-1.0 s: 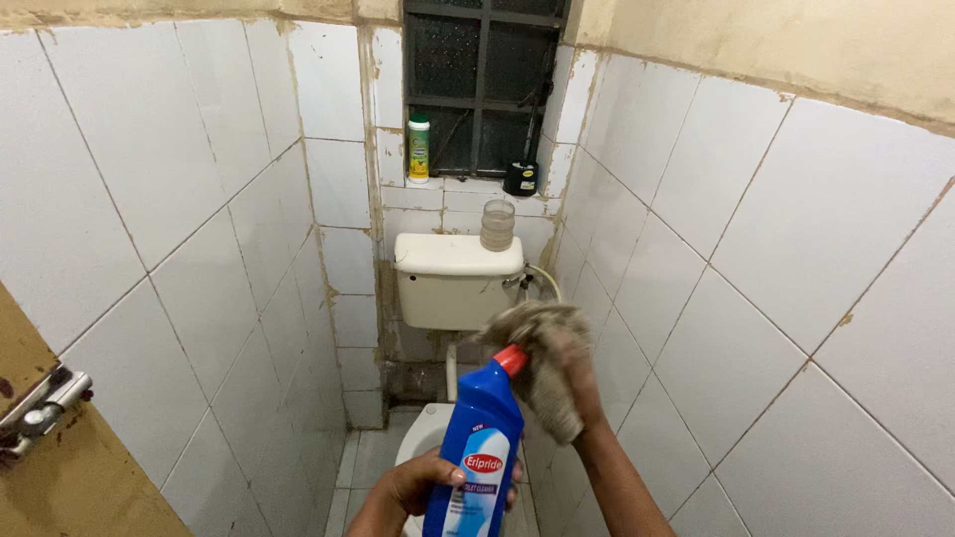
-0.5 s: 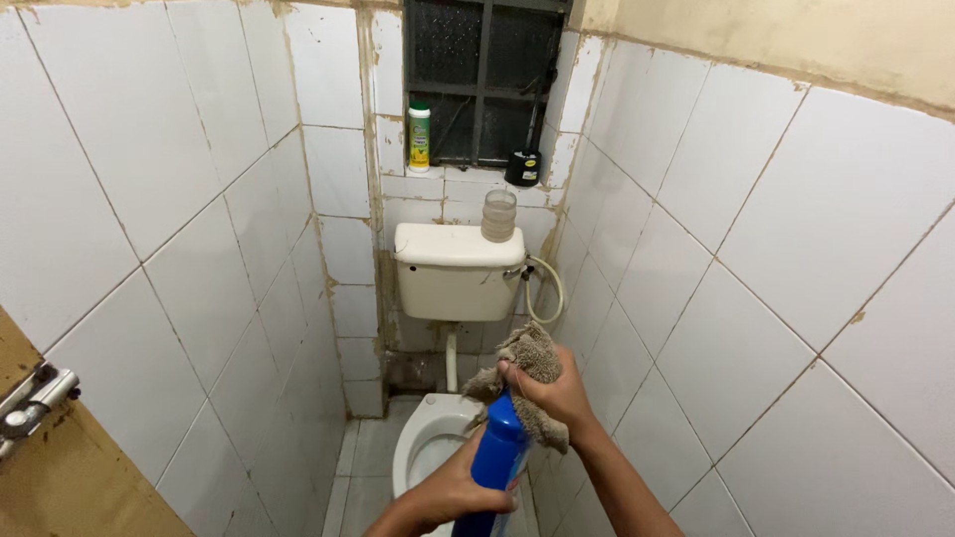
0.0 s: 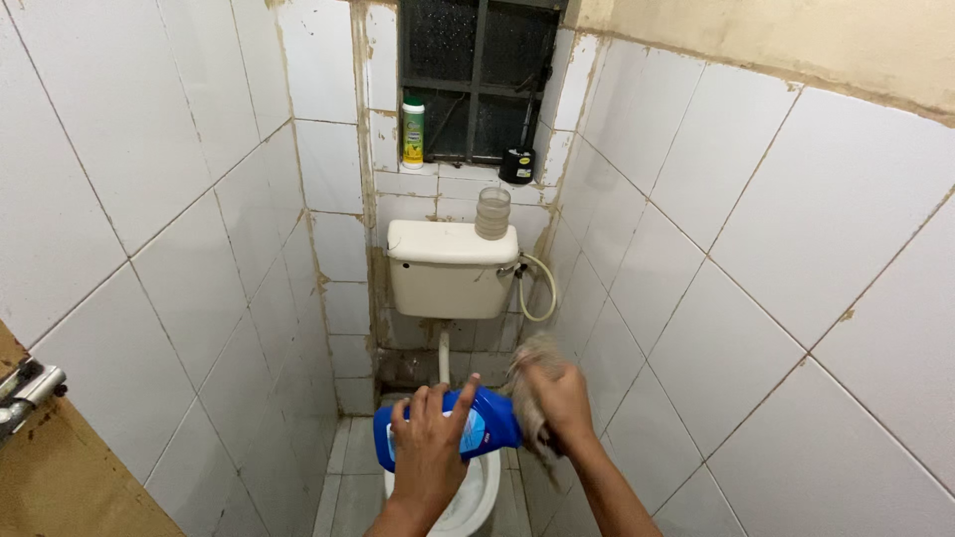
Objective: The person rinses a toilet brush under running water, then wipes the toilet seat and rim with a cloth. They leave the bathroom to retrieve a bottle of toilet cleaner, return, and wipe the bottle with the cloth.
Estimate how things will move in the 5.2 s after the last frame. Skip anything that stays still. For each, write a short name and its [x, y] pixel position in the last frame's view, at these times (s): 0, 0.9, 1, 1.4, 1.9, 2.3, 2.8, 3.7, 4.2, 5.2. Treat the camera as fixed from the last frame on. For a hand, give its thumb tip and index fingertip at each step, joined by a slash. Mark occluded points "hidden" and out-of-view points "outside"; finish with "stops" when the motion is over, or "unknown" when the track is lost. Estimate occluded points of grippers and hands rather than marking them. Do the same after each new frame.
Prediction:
blue toilet cleaner bottle with red cap: [455, 427] [462, 407] [457, 418] [427, 377] [431, 408] [409, 390] [440, 414] [479, 383] [442, 357] [479, 388]
grey-brown cloth: [534, 395] [506, 408] [503, 405] [465, 435] [436, 420] [431, 454] [476, 393] [513, 478] [498, 454] [505, 424]
left hand: [458, 443]/[470, 372] [490, 433]/[442, 363] [486, 429]/[447, 361] [417, 358]/[438, 366] [397, 384]/[441, 384] [380, 369]/[424, 372] [442, 388]/[444, 384] [485, 412]/[461, 342] [476, 373]/[462, 354] [467, 410]/[470, 395]
right hand: [523, 359]/[523, 376] [497, 400]/[497, 386] [503, 395]/[497, 390] [443, 466]/[468, 412] [415, 409]/[443, 343] [410, 500]/[414, 430] [472, 367]/[456, 361] [496, 431]/[482, 419] [491, 435]/[509, 397] [494, 391]/[505, 390]

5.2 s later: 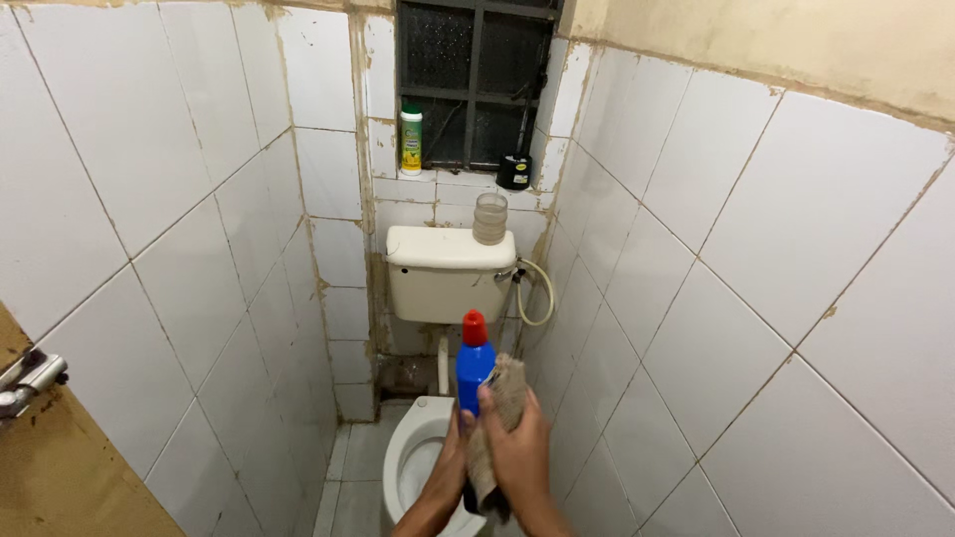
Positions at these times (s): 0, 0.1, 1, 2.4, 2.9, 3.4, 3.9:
blue toilet cleaner bottle with red cap: [475, 391] [482, 424] [518, 448] [445, 380] [474, 419] [443, 363] [479, 418]
grey-brown cloth: [498, 425] [513, 402] [569, 380] [501, 447] [466, 351] [451, 425] [509, 339]
left hand: [461, 412]/[465, 398] [483, 438]/[480, 412] [500, 493]/[520, 470] [399, 373]/[470, 383] [451, 409]/[485, 415] [410, 391]/[458, 398] [483, 454]/[495, 448]
right hand: [488, 392]/[499, 392] [501, 375]/[509, 396] [573, 306]/[557, 328] [492, 427]/[495, 406] [446, 362]/[489, 306] [443, 487]/[428, 431] [524, 317]/[543, 298]

